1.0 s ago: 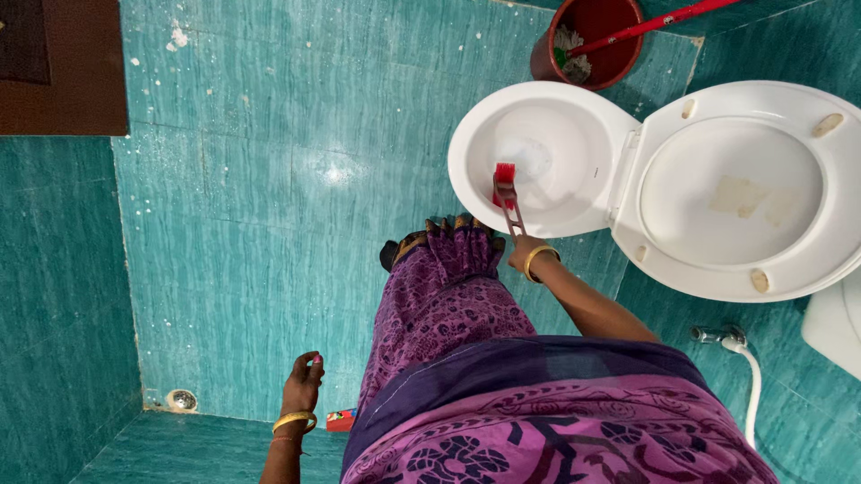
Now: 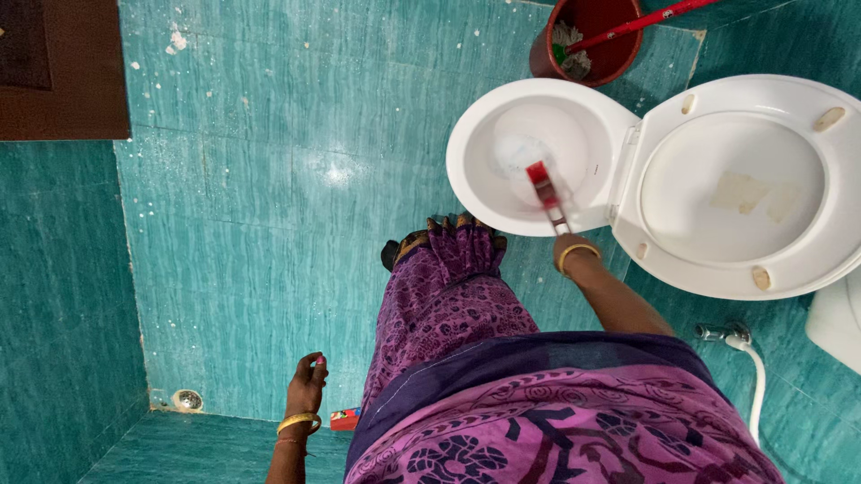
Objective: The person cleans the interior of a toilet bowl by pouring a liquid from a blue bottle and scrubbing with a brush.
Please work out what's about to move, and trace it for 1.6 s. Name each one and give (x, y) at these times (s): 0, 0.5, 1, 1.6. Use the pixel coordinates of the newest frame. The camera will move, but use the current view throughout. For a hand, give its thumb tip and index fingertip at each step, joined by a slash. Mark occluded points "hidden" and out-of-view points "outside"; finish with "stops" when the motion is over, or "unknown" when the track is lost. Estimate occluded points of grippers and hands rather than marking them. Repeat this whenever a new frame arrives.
red-bristled toilet brush: (549, 198) (550, 196) (554, 141) (495, 192)
right hand: (567, 257)/(566, 253) (577, 246)/(577, 244) (614, 186)/(605, 168) (504, 256)/(509, 235)

